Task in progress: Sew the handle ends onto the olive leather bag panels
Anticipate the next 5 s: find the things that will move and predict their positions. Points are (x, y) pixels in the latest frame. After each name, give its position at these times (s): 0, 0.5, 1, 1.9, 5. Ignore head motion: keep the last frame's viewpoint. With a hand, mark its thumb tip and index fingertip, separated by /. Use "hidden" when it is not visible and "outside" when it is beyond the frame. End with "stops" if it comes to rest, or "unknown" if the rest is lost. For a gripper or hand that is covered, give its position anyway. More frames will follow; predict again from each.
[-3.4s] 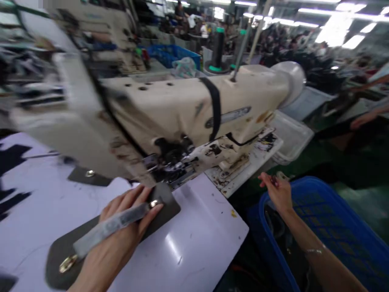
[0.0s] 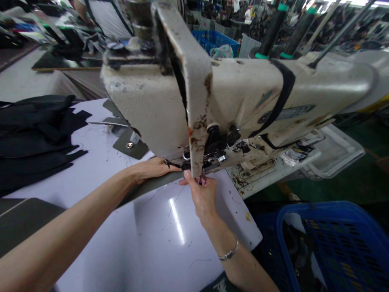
olive leather panel with wrapped handle: (152, 183) (146, 195) (164, 225) (200, 210) (131, 169)
olive leather panel with wrapped handle: (24, 221) (24, 221) (24, 221) (24, 221) (131, 260)
pink thread snips: (202, 179) (198, 179) (201, 178) (210, 173) (177, 193)
left hand: (183, 169)/(181, 173) (184, 169)/(179, 178) (186, 170)/(186, 176) (187, 169)/(184, 166) outside
right hand: (187, 171)/(181, 181) (185, 169)/(178, 180) (187, 170)/(186, 182) (189, 172)/(192, 176) (149, 208)/(152, 209)

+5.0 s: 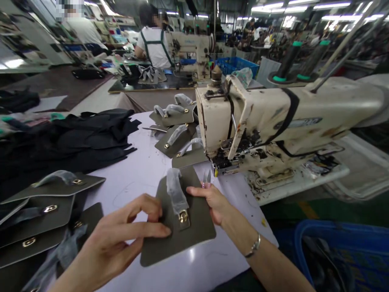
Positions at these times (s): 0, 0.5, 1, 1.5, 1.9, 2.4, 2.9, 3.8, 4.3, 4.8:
olive leather panel with wrapped handle: (179, 215) (187, 195) (191, 162) (192, 162) (191, 152) (191, 150) (187, 149) (172, 155) (173, 188) (179, 188)
pink thread snips: (206, 180) (206, 176) (227, 182) (226, 179) (226, 175) (223, 176) (222, 176) (221, 176) (222, 182) (227, 174)
left hand: (152, 227)/(160, 226) (187, 194)/(185, 189) (195, 168)/(189, 165) (198, 167)/(192, 161) (197, 160)/(191, 155) (197, 156)/(190, 151) (196, 154)/(187, 146) (191, 168)/(184, 164) (200, 189)/(197, 185) unknown
right hand: (189, 186)/(186, 191) (190, 182)/(192, 175) (212, 179)/(211, 192) (213, 175)/(211, 186) (212, 170)/(211, 178) (210, 169)/(210, 181) (209, 167)/(207, 175) (210, 168)/(209, 176) (214, 176)/(218, 191) (214, 170)/(220, 181)

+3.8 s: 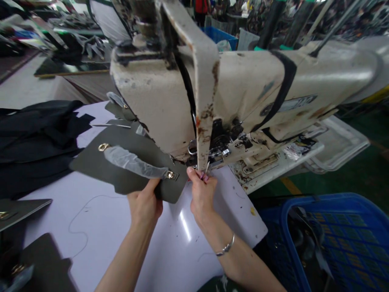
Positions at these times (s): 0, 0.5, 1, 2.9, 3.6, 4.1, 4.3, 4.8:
olive leather panel with wrapped handle: (152, 158) (152, 158) (152, 158) (153, 152) (166, 148) (166, 148) hidden hidden
olive leather panel with wrapped handle: (131, 162) (142, 203) (148, 203) (156, 199) (170, 190) (178, 192) stops
pink thread snips: (204, 175) (206, 183) (211, 172) (174, 164) (207, 178) (216, 177) (218, 176) (213, 177)
left hand: (164, 173)/(155, 168) (180, 196)/(178, 189) unknown
right hand: (189, 168)/(190, 178) (195, 178)/(202, 193) (195, 170)/(203, 181) (173, 162)/(168, 165) (198, 179)/(199, 179) (203, 177)/(209, 184) (202, 181)/(202, 182) (200, 181)/(202, 185)

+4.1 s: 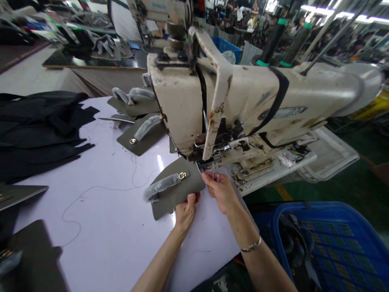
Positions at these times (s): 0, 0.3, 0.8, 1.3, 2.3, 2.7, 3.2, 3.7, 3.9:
olive leather panel with wrapped handle: (175, 188) (175, 189) (175, 188) (176, 188) (176, 186) (175, 188) (176, 187) (170, 185) (157, 194)
pink thread snips: (214, 175) (216, 174) (211, 175) (216, 170) (216, 170) (217, 179) (219, 183) stops
left hand: (192, 190)/(196, 204) (191, 186)/(194, 199) (193, 182)/(196, 196) (193, 192)/(194, 197) (196, 188)/(196, 192) (196, 189)/(196, 196) (199, 202)/(202, 227) (186, 177)/(184, 160) (190, 171)/(186, 166)
right hand: (201, 173)/(206, 182) (200, 177)/(200, 179) (198, 178)/(200, 182) (201, 175)/(206, 182) (196, 179)/(201, 177) (203, 181)/(205, 192) (200, 184)/(203, 190) stops

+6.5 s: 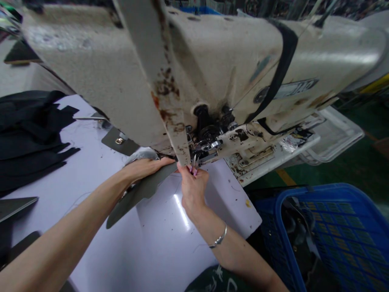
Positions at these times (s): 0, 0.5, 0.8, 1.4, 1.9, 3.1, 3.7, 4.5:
olive leather panel with wrapped handle: (143, 187) (178, 211) (198, 203) (198, 197) (195, 200) (198, 199) (196, 196) (190, 183)
pink thread snips: (193, 168) (201, 168) (208, 164) (208, 164) (211, 170) (220, 172) (221, 172) (212, 162)
right hand: (180, 162)/(180, 174) (184, 165)/(185, 176) (187, 168)/(187, 168) (187, 171)/(189, 174) (189, 172)/(191, 177) (198, 179)/(201, 182) (196, 178)/(199, 180) (191, 165)/(194, 168)

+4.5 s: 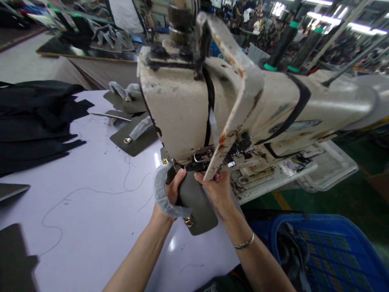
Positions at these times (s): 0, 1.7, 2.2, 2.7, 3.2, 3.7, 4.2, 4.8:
olive leather panel with wrapped handle: (191, 195) (168, 180) (170, 179) (170, 180) (182, 182) stops
pink thread snips: (216, 176) (208, 176) (208, 176) (209, 178) (210, 180) (208, 178) (209, 177) (204, 181)

